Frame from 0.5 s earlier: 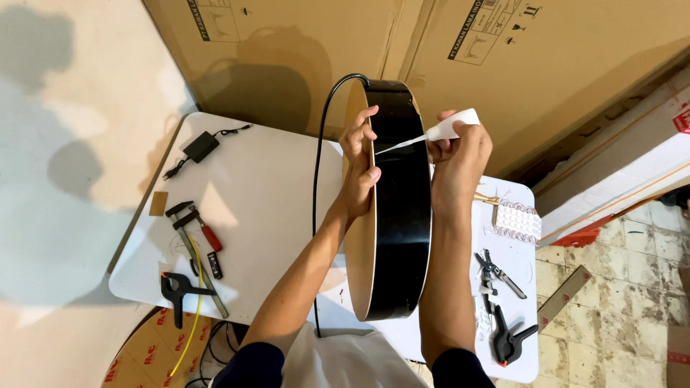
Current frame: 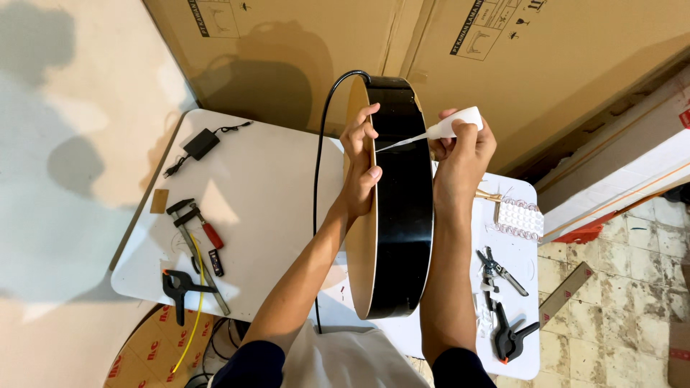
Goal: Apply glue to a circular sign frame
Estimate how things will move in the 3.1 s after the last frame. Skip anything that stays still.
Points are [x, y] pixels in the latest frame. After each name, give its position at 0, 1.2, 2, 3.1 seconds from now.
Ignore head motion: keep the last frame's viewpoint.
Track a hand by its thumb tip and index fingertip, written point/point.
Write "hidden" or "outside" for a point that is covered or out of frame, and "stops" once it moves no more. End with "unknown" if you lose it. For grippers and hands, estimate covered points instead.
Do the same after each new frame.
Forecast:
white glue bottle with thin nozzle: [452, 124] [451, 123] [452, 121] [480, 215]
right hand: [453, 125]/[446, 120] [451, 126]/[440, 121] [452, 123]/[441, 118] [472, 217]/[485, 214]

